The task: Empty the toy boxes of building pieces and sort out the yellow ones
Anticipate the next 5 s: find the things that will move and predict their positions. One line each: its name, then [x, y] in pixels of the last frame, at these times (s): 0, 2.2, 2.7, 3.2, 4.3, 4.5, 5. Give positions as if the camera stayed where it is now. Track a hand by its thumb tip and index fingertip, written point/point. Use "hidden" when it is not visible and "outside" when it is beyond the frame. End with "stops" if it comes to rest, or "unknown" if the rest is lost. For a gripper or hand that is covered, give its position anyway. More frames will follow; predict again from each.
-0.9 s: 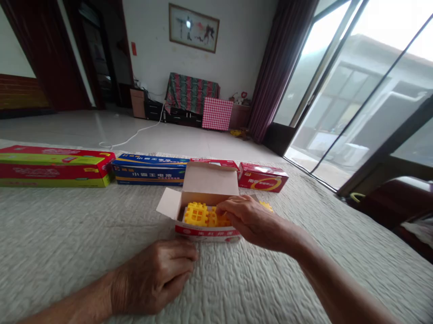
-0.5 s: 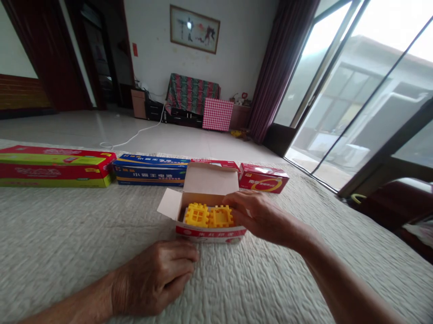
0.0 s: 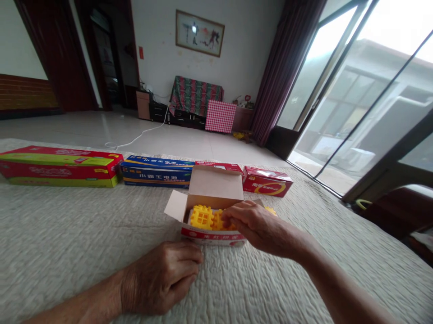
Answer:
solid yellow square building piece: hidden hidden [270, 213] [270, 213] [202, 218] stops
left hand: [195, 271]/[206, 279] [196, 272]/[203, 281] [197, 270]/[208, 279] [194, 272]/[201, 283] [193, 272]/[195, 285] [193, 272]/[196, 286] [191, 274]/[199, 285]
right hand: [235, 220]/[226, 226] [254, 201]/[246, 204] [271, 223]/[261, 210] [267, 219]/[262, 209] [207, 210]/[207, 192] [255, 185]/[254, 184] [272, 222]/[266, 204]

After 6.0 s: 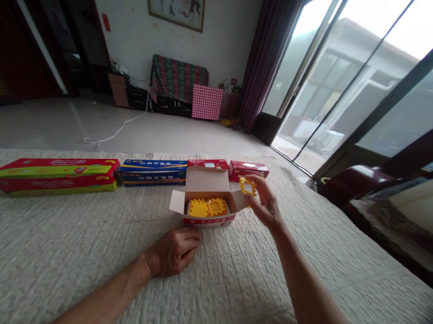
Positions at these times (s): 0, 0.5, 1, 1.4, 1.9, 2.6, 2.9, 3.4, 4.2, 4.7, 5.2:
yellow open-frame building piece: [248, 186] [227, 198] [221, 206] [221, 206] [221, 206] [221, 206] hidden hidden hidden hidden hidden
yellow arched-frame building piece: hidden hidden [252, 198] [251, 201] [255, 196] [223, 203] [217, 207] stops
left hand: [195, 248]/[200, 253] [196, 247]/[200, 253] [196, 247]/[201, 252] [195, 247]/[200, 254] [195, 246]/[201, 253] [196, 247]/[202, 252] [196, 246]/[202, 252] [189, 239]/[189, 247] [170, 211]/[174, 214] [175, 215]/[177, 206] [179, 222]/[183, 204]
right hand: [247, 196]/[247, 180] [229, 206]/[222, 192] [243, 196]/[237, 184] [256, 211]/[248, 194] [253, 199]/[252, 190] [228, 207]/[221, 195] [234, 199]/[230, 186] [251, 188]/[250, 184] [251, 191]/[246, 188] stops

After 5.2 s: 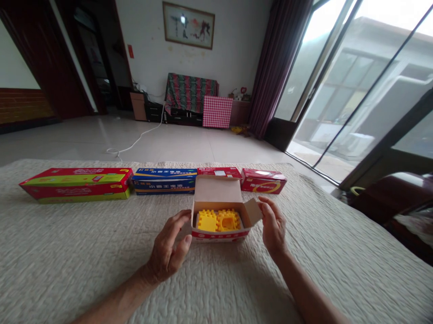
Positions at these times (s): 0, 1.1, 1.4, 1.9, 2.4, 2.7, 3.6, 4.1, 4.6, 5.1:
red and white cardboard box: [219, 221] [220, 220] [221, 222] [220, 221] [217, 222] [217, 221] [217, 222] [217, 221] [213, 239] [194, 318]
left hand: [186, 235]/[191, 216] [191, 238]/[199, 220] [191, 237]/[199, 220] [191, 236]/[198, 219] [190, 236]/[191, 210] [189, 237]/[195, 216] [187, 234]/[201, 221] [187, 234]/[202, 222] [181, 249]/[195, 240] outside/[160, 320]
right hand: [264, 203]/[259, 199] [244, 209]/[243, 195] [244, 211]/[244, 195] [241, 227]/[240, 206] [240, 221]/[236, 212] [240, 221]/[236, 212] [246, 219]/[235, 213] [241, 218]/[236, 210] [243, 231]/[237, 223] [232, 314]/[232, 273]

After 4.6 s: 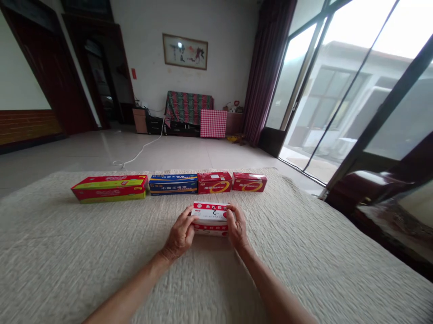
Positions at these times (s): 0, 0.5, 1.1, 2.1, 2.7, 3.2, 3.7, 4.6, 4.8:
red and white cardboard box: [210, 219] [200, 255] [202, 256] [200, 252] [203, 253] stops
left hand: [189, 226]/[198, 220] [172, 268]/[181, 257] [175, 267]/[182, 256] [181, 254]/[173, 229] [184, 264]/[176, 235] [185, 267]/[179, 235] [184, 265]/[178, 229] [181, 265]/[190, 233] [181, 263]/[191, 232]
right hand: [230, 212]/[226, 209] [221, 251]/[222, 235] [221, 256]/[225, 232] [220, 252]/[223, 228] [226, 262]/[226, 228] stops

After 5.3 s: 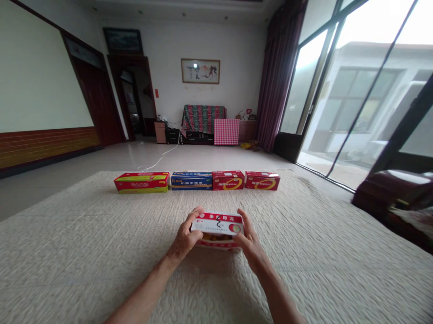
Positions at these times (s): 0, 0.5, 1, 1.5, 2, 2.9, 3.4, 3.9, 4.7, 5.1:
red and white cardboard box: [218, 229] [217, 231] [215, 232] [218, 237] [220, 240] [214, 242] [212, 240] stops
left hand: [199, 233]/[204, 211] [200, 229]/[201, 209] [200, 229]/[198, 208] [203, 229]/[200, 211] [204, 233]/[198, 206] [191, 219]/[188, 209] [183, 217]/[185, 212] [185, 218]/[189, 219] [191, 221]/[199, 211] [190, 222]/[198, 214]
right hand: [236, 235]/[238, 210] [233, 229]/[234, 212] [233, 228]/[234, 213] [237, 223]/[234, 220] [244, 218]/[238, 220] [232, 228]/[232, 227] [232, 232]/[232, 222] [243, 233]/[243, 225] [235, 232]/[233, 221] [234, 231]/[233, 221]

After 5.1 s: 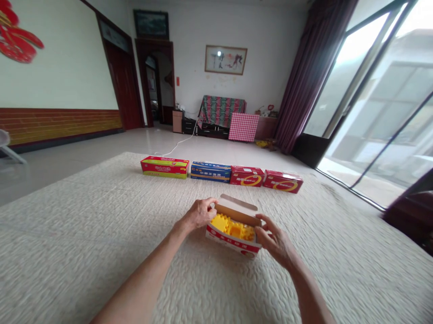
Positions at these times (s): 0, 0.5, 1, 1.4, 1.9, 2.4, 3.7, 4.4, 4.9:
red and white cardboard box: [234, 229] [233, 230] [239, 199] [245, 192] [242, 189] [235, 188] [242, 197] [237, 214] [229, 234]
solid yellow square building piece: [220, 222] [220, 222] [228, 201] hidden hidden hidden [217, 232] [217, 232] hidden
yellow arched-frame building piece: [236, 229] [236, 229] [242, 206] hidden hidden hidden hidden hidden hidden
left hand: [212, 210]/[219, 204] [210, 213]/[218, 204] [218, 191]/[224, 181] [225, 192]/[229, 180] [223, 193]/[224, 182] [214, 187]/[214, 181] [225, 186]/[226, 181] [218, 194]/[218, 192] [205, 212]/[204, 206]
right hand: [257, 226]/[254, 217] [257, 230]/[255, 218] [263, 208]/[260, 193] [261, 205]/[265, 191] [257, 210]/[260, 193] [251, 211]/[253, 194] [263, 200]/[262, 191] [265, 203]/[259, 201] [257, 224]/[257, 215]

